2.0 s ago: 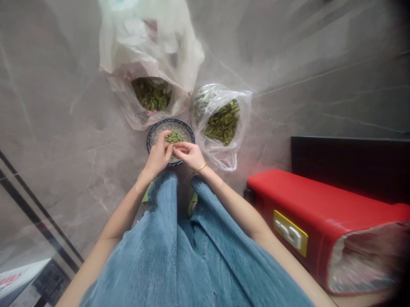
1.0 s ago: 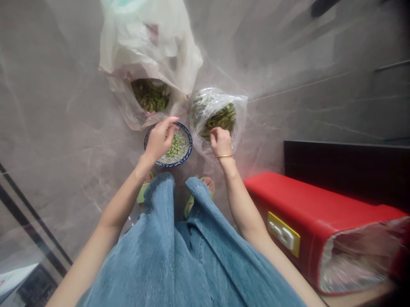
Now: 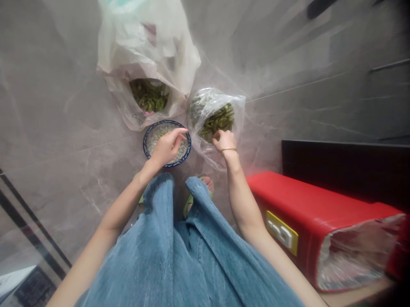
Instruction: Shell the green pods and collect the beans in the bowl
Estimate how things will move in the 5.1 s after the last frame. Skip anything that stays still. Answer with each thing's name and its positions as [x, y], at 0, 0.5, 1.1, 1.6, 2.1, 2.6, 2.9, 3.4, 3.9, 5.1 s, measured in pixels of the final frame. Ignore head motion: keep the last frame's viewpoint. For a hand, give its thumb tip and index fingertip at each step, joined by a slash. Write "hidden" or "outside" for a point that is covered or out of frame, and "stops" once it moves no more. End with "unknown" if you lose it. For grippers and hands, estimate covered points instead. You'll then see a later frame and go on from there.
green bean pod: [216, 136] [195, 142] [175, 145] [172, 147] [173, 150] [174, 147] [175, 148] [170, 153] [178, 151] [174, 144]
left hand: [180, 138]/[187, 132] [187, 141]/[191, 128] [173, 149]/[176, 142] [166, 141]/[166, 134] [169, 147]/[168, 138] [172, 151]/[173, 142] [173, 153]/[175, 145] [172, 144]/[167, 138] unknown
right hand: [213, 139]/[214, 137] [199, 141]/[202, 138] [177, 142]/[178, 154] [175, 149]/[171, 152] [174, 147]/[174, 153] [174, 144]/[175, 156] [174, 142]/[176, 160] [172, 147]/[175, 159] [175, 146]/[180, 155] [171, 148]/[176, 153]

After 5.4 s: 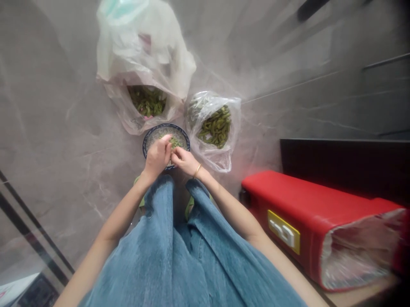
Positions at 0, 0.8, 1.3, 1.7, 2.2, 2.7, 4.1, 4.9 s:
green bean pod: hidden [226, 131] [191, 145] [169, 156] [172, 154] stops
left hand: [170, 145]/[170, 136] [170, 124]/[169, 114] [186, 149]/[190, 134] [169, 160]/[171, 148] [169, 154]/[170, 146] [166, 151]/[170, 146] [169, 151]/[170, 143] [170, 151]/[166, 142]
right hand: [169, 154]/[174, 158] [225, 131]/[225, 131] [195, 143]/[194, 141] [169, 153]/[176, 162] [175, 149]/[178, 159] [173, 150]/[174, 158] [173, 149]/[178, 157] [172, 150]/[175, 159]

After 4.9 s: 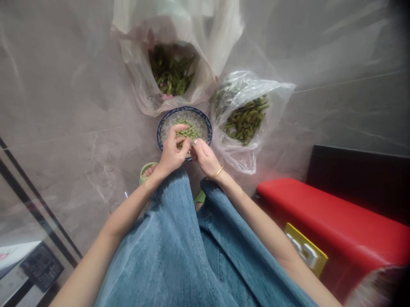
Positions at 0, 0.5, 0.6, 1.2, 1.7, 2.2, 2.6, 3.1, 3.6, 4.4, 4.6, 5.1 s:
green bean pod: [192, 142] [193, 147] [197, 143] [193, 136] [195, 140] [196, 142] [196, 137] [193, 131] [195, 134] [191, 134] [195, 137] [193, 141]
left hand: [191, 140]/[186, 128] [183, 122]/[179, 112] [187, 121]/[185, 110] [195, 139]/[198, 128] [195, 138]/[196, 130] [195, 135]/[198, 131] [189, 129]/[196, 128] [189, 132]/[195, 121] [199, 141]/[199, 121] [194, 137]/[189, 116] [198, 140]/[192, 117] [196, 144]/[189, 120]
right hand: [194, 139]/[194, 151] [192, 140]/[200, 155] [196, 134]/[203, 153] [198, 130]/[194, 144] [198, 140]/[192, 153] [195, 148]/[195, 158] [199, 138]/[195, 154] [191, 138]/[190, 143] [199, 132]/[197, 146] [194, 136]/[193, 139] [197, 135]/[199, 148] [195, 137]/[199, 149]

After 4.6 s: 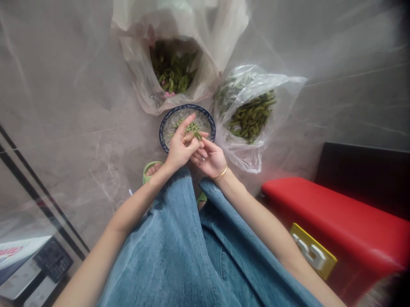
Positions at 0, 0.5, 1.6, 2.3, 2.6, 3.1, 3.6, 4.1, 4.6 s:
green bean pod: hidden hidden hidden [252, 118] [236, 126] [213, 143] [210, 140] [197, 142] [194, 143]
left hand: [200, 139]/[194, 115] [198, 143]/[192, 118] [191, 138]/[195, 124] [199, 142]/[207, 132] [204, 138]/[209, 122] [208, 150]/[216, 136] [203, 147]/[208, 138] [194, 136]/[198, 130] [197, 135]/[200, 134]
right hand: [199, 133]/[202, 147] [197, 136]/[202, 148] [194, 91]/[192, 65] [250, 118]/[250, 117] [238, 128]/[236, 130] [211, 140]/[211, 153] [210, 137]/[206, 152] [201, 142]/[198, 153] [192, 141]/[197, 152]

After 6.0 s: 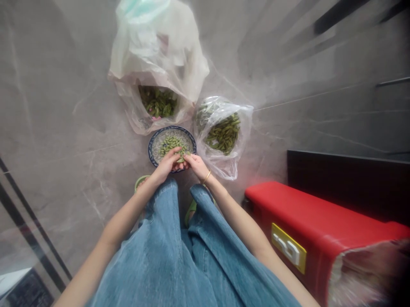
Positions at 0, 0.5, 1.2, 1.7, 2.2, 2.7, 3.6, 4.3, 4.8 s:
green bean pod: hidden hidden [236, 123] [194, 150] [188, 157] [190, 155] [180, 153] [181, 155] [183, 157]
left hand: [181, 153]/[183, 148] [178, 148]/[173, 136] [180, 147]/[185, 136] [190, 156]/[194, 140] [186, 160]/[190, 147] [186, 159]/[190, 149] [180, 150]/[182, 148] [178, 153]/[178, 141] [182, 161]/[185, 149]
right hand: [181, 153]/[184, 164] [184, 150]/[184, 162] [234, 123]/[236, 120] [200, 146]/[201, 154] [191, 146]/[194, 163] [185, 145]/[192, 162] [184, 149]/[182, 162] [184, 151]/[181, 161] [179, 152]/[185, 162]

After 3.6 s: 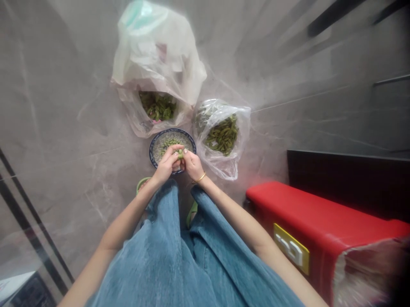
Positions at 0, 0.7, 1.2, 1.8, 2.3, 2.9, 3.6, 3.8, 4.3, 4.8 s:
left hand: [180, 152]/[182, 149] [178, 154]/[179, 143] [182, 162]/[186, 150] [178, 153]/[180, 147] [175, 154]/[175, 147] [179, 159]/[182, 148] [180, 161]/[185, 150] [179, 159]/[180, 149] [176, 153]/[173, 144] [180, 159]/[181, 150]

